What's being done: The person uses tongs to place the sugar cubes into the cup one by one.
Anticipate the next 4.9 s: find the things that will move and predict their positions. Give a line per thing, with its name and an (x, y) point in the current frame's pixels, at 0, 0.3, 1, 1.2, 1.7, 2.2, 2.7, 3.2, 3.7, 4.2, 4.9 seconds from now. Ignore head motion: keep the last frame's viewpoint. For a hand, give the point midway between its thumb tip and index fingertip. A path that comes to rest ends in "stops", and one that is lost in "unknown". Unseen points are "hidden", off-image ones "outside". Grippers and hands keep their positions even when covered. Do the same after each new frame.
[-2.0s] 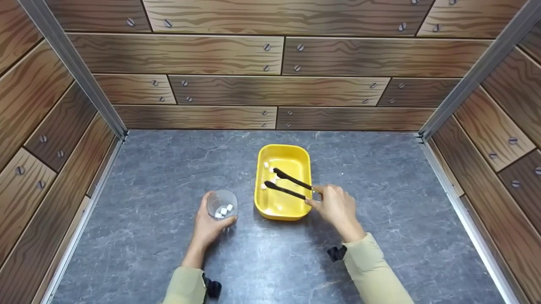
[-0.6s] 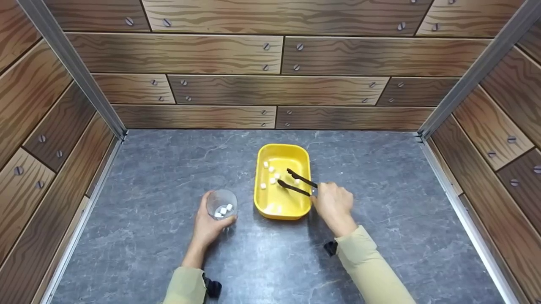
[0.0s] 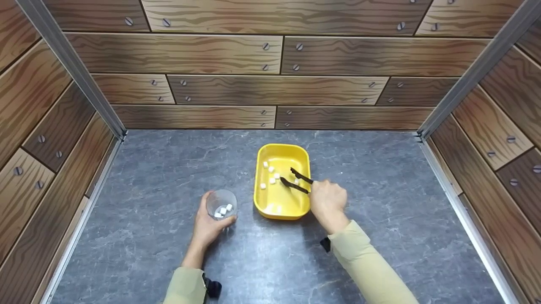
black and yellow tongs: (302, 183) (302, 185) (301, 193) (301, 196) (301, 199) (303, 196) (304, 194) (302, 193) (286, 193) (261, 198) (267, 191)
white sugar cube: (297, 181) (296, 184) (294, 189) (292, 191) (289, 194) hidden hidden hidden hidden hidden hidden
right hand: (320, 196) (320, 198) (319, 204) (319, 207) (322, 208) (323, 207) (323, 208) (320, 205) (306, 205) (284, 214) (287, 205)

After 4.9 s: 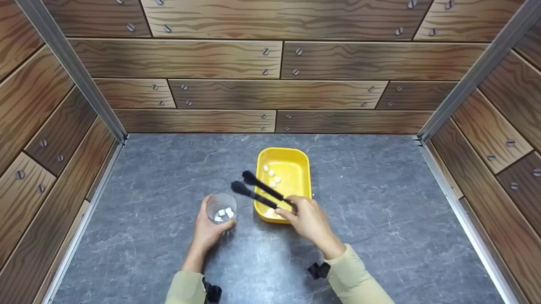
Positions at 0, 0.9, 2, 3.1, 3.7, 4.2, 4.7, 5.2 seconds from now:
black and yellow tongs: (267, 195) (288, 195) (288, 196) (287, 195) (287, 195) (291, 191) (293, 195) (288, 193)
right hand: (287, 209) (308, 207) stops

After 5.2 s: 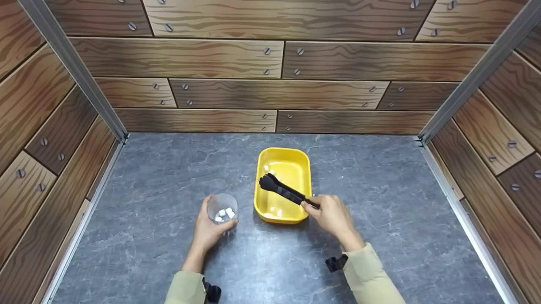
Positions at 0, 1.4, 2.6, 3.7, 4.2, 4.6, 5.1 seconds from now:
black and yellow tongs: (289, 193) (268, 196) (291, 195) stops
right hand: (310, 205) (292, 208) (313, 208) (309, 205) stops

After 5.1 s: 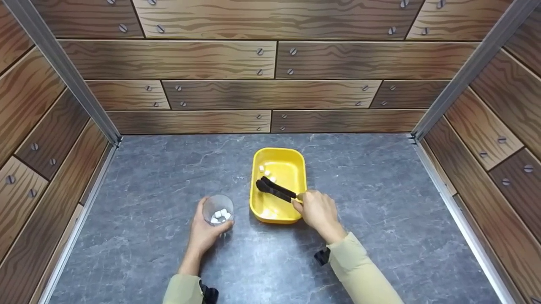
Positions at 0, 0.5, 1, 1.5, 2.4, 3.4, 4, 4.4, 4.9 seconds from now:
black and yellow tongs: (283, 193) (282, 193) (270, 194) (256, 201) (278, 189) (289, 188) stops
right hand: (304, 206) (304, 208) (294, 210) (283, 218) (298, 201) (310, 202) stops

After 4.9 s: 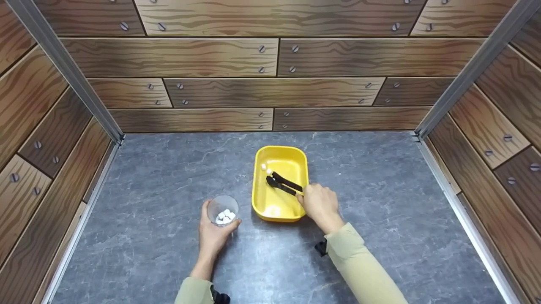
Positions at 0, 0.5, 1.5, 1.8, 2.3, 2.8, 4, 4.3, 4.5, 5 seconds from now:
black and yellow tongs: (290, 187) (290, 187) (288, 187) (286, 187) (270, 195) (257, 206) (288, 180) stops
right hand: (310, 198) (310, 199) (309, 202) (309, 204) (297, 213) (284, 220) (310, 192) (308, 190) stops

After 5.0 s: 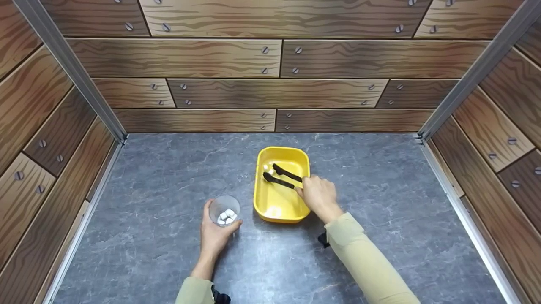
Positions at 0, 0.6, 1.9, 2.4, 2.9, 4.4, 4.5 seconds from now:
black and yellow tongs: (287, 179) (288, 179) (291, 180) (289, 181) (286, 183) (260, 202) (263, 199)
right hand: (308, 191) (308, 190) (310, 193) (309, 196) (306, 197) (284, 214) (286, 209)

